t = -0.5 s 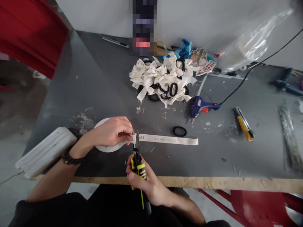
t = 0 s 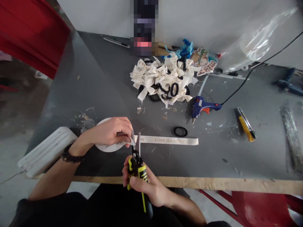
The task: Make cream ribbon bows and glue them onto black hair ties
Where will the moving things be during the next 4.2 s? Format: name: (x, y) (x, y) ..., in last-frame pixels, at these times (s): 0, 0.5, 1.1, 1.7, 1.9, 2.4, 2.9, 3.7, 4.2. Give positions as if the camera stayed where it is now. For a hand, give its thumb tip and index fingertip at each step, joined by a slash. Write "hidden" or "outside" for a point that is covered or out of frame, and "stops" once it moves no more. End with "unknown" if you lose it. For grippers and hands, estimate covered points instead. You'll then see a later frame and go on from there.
yellow and black scissors: (137, 165) (136, 165) (138, 165) (139, 165) (137, 168) (159, 168) (206, 152) (221, 140) (228, 145)
cream printed ribbon strip: (167, 140) (167, 140) (167, 140) (167, 140) (167, 140) (167, 140) (163, 141) (159, 142) (153, 139)
white ribbon spool: (110, 135) (110, 135) (110, 135) (110, 135) (110, 135) (110, 135) (108, 136) (101, 133) (101, 132)
left hand: (133, 140)/(127, 146) (133, 139)/(127, 145) (132, 137)/(127, 145) (133, 137)/(127, 144) (132, 137)/(126, 145) (131, 148)/(140, 137) (130, 146)/(128, 151) (126, 145)/(138, 147) (134, 134)/(139, 133)
right hand: (129, 181)/(127, 167) (124, 182)/(127, 169) (129, 174)/(128, 171) (130, 174)/(129, 171) (132, 187)/(126, 169) (158, 188)/(147, 158) (193, 153)/(201, 133) (211, 143)/(225, 132) (164, 150)/(157, 148)

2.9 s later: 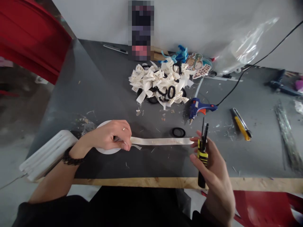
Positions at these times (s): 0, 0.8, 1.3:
yellow and black scissors: (203, 151) (218, 139) (223, 143)
cream printed ribbon strip: (162, 141) (158, 142) (152, 140)
white ribbon spool: (108, 137) (102, 135) (101, 134)
left hand: (130, 147)/(128, 152) (126, 145)/(138, 148) (133, 135)/(138, 134)
right hand: (191, 152)/(198, 133) (209, 143)/(222, 132) (163, 150)/(156, 148)

